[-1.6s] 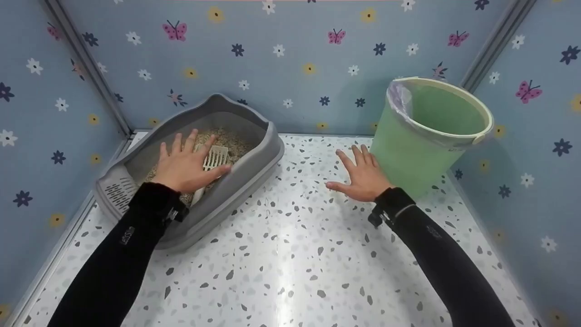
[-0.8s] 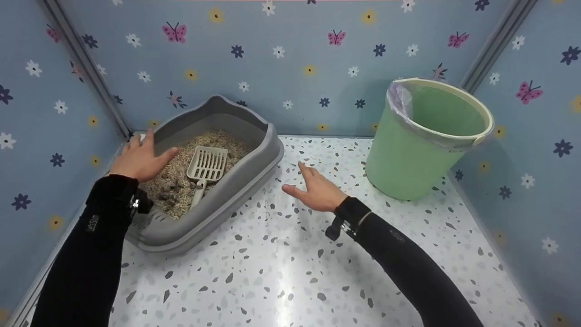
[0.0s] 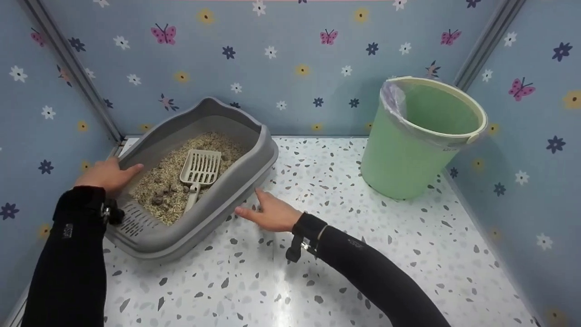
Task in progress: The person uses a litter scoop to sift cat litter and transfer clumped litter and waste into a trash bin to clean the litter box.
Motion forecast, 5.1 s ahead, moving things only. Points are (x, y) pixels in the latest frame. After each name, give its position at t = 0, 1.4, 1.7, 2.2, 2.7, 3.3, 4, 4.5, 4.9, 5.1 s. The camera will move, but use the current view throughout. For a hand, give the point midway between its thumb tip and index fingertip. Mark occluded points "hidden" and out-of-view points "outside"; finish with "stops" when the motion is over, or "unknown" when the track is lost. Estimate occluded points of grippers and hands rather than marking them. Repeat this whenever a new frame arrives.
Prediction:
gray plastic litter box: (188, 177) (189, 184) (197, 186) (198, 186) (211, 185) (239, 185) (265, 188) (273, 188) stops
left hand: (122, 158) (117, 178) (123, 185) (123, 188) (145, 188) (179, 182) (208, 190) (215, 188) stops
right hand: (241, 191) (238, 190) (240, 188) (228, 195) (254, 190) (283, 183) (309, 180) (316, 180) stops

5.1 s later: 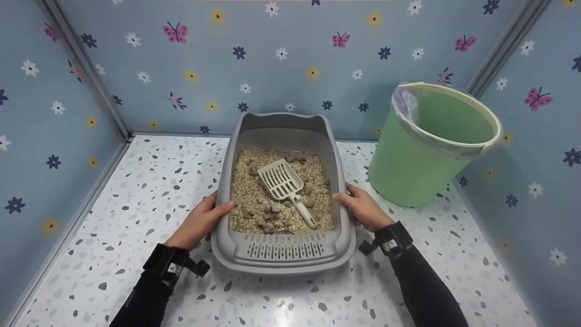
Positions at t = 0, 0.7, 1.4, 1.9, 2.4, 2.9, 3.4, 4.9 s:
right hand: (327, 186) (328, 184) (336, 173) (299, 194) (299, 202) (298, 202) (295, 193) unknown

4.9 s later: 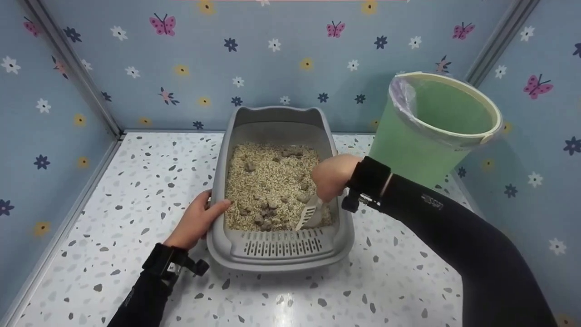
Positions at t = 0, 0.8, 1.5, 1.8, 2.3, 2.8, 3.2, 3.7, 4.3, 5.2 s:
beige slotted litter scoop: hidden (292, 210) (274, 205) (267, 203) (261, 199) (257, 197) (255, 195) (255, 194) (254, 194) (255, 189)

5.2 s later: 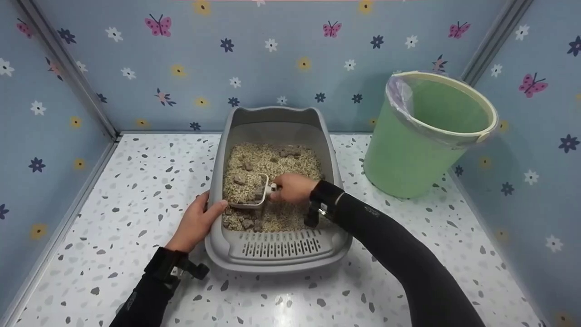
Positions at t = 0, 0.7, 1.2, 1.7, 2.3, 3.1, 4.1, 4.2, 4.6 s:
beige slotted litter scoop: (252, 190) (260, 178) (264, 175) (266, 173) (278, 175) (271, 157) (289, 174) (295, 178) (300, 181)
right hand: (269, 191) (276, 185) (278, 185) (281, 185) (295, 186) (286, 177) (308, 183) (316, 186) (321, 186)

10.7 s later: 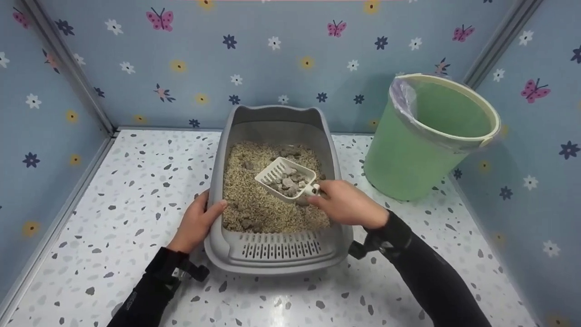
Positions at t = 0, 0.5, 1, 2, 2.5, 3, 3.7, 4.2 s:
beige slotted litter scoop: (290, 181) (291, 183) (292, 185) (294, 171) (304, 160) (337, 137) (405, 93) (435, 86)

